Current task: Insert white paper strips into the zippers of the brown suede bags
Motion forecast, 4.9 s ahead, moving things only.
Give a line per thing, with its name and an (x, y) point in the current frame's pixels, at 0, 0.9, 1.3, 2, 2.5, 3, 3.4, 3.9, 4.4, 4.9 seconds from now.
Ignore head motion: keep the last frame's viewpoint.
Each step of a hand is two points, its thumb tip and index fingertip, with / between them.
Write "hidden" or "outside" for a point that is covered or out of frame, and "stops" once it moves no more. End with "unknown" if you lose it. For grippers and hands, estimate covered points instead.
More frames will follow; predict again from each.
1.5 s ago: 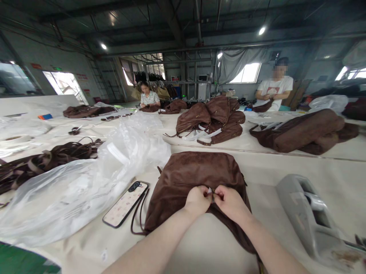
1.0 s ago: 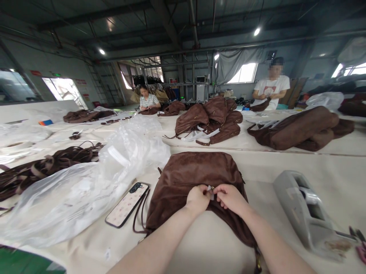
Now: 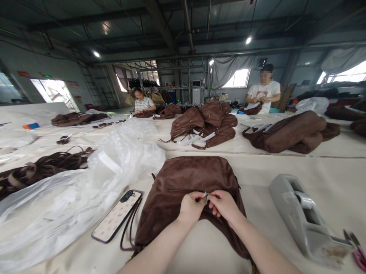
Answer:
small white paper piece: (206, 198) (207, 196) (206, 197) (206, 198) (205, 196) (205, 197) (203, 198) (202, 200) (200, 200) (201, 204)
piece of clear tape: hidden hidden hidden hidden hidden (343, 240) (347, 248) (261, 220) (202, 201) hidden
left hand: (205, 198)/(209, 199) (203, 197)/(208, 197) (203, 206)/(208, 194) (207, 198)/(206, 204) (206, 197)/(202, 206) (206, 198)/(201, 207) (203, 199)/(204, 206) (200, 203)/(203, 208) (197, 204)/(200, 195) (199, 204)/(203, 209)
right hand: (210, 197)/(208, 201) (206, 195)/(209, 203) (210, 194)/(210, 201) (204, 196)/(205, 206) (344, 229)/(340, 233) (361, 254)/(356, 256) (359, 263)/(358, 263) unknown

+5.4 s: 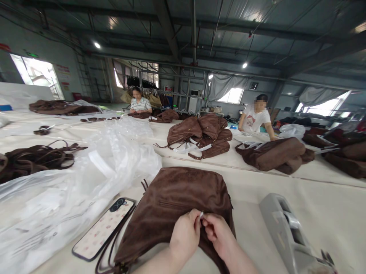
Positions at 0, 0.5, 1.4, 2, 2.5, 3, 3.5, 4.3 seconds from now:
small white paper piece: (202, 215) (202, 212) (203, 225) (208, 219) (208, 216) (207, 214) (207, 212) (195, 214)
left hand: (197, 218)/(203, 222) (200, 216)/(199, 217) (194, 211)/(199, 208) (207, 215)/(204, 210) (203, 210)/(203, 210) (203, 212)/(203, 211) (203, 211)/(203, 210) (193, 196)/(197, 195)
right hand: (203, 217)/(204, 223) (205, 214)/(208, 225) (202, 215)/(205, 224) (211, 221)/(212, 229) (211, 217)/(209, 219) (208, 213)/(212, 216) (210, 216)/(212, 218) (198, 215)/(196, 217)

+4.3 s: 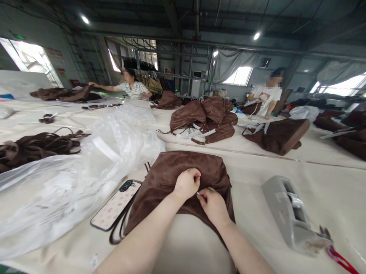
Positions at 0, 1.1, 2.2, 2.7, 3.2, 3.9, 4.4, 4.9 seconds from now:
brown suede bag: (186, 183) (184, 180) (185, 183) (208, 165) stops
left hand: (196, 178)/(200, 177) (204, 193)/(201, 190) (185, 163)/(185, 169) (187, 166)/(186, 171) (221, 225)/(220, 210) (159, 214)/(158, 209) (137, 206)/(137, 192) unknown
right hand: (201, 195)/(200, 197) (208, 191)/(210, 196) (202, 195)/(195, 192) (210, 194)/(203, 197) (184, 200)/(185, 191) (196, 183)/(198, 172) (211, 188)/(214, 176) (211, 191)/(218, 178)

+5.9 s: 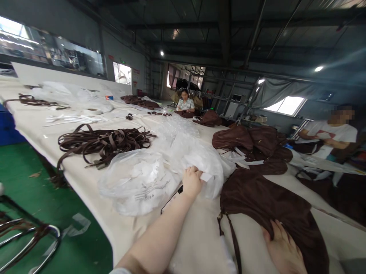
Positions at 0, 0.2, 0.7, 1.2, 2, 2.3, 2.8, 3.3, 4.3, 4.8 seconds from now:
brown suede bag: (266, 199) (266, 199) (266, 199) (266, 199) (271, 200) (270, 205) (271, 205) (273, 204) (276, 205) (277, 206)
long white paper strip: (200, 175) (214, 185) (219, 204) (218, 190) (223, 186) (235, 195) (235, 201) (232, 205) (240, 233) (256, 237)
left hand: (201, 178)/(203, 176) (220, 196)/(220, 197) (221, 203)/(220, 207) (227, 199)/(221, 206) (225, 193)/(219, 201) (229, 207)/(221, 212) (226, 208)/(219, 212) (224, 211)/(219, 215) (232, 219)/(220, 228) unknown
right hand: (266, 230)/(273, 220) (265, 231)/(272, 221) (269, 234)/(274, 224) (223, 233)/(225, 236) (243, 203)/(241, 202) (250, 202)/(248, 200) (246, 202)/(246, 202) (244, 201)/(244, 206) (230, 213)/(225, 220) (227, 214)/(230, 226)

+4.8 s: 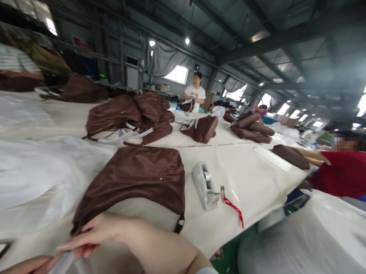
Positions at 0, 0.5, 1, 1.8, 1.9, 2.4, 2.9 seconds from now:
brown suede bag: (144, 174) (140, 175) (134, 178) (141, 176) (141, 175) (141, 176) (138, 175)
long white paper strip: (62, 265) outside outside outside outside outside (70, 237)
right hand: (48, 249)/(66, 253) (57, 247)/(60, 236) (79, 240)/(59, 252) (90, 222)/(90, 230) (89, 224)/(93, 233) (71, 231)/(82, 239) (79, 225)/(83, 238)

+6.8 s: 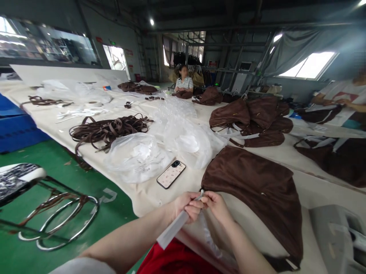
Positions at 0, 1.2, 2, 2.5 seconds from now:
long white paper strip: (178, 223) (202, 203) (192, 230) (190, 225)
left hand: (203, 196)/(204, 200) (201, 205)/(203, 198) (215, 213)/(216, 224) (191, 178)/(189, 187)
right hand: (201, 196)/(200, 200) (205, 200)/(208, 208) (207, 197)/(203, 207) (213, 193)/(214, 198)

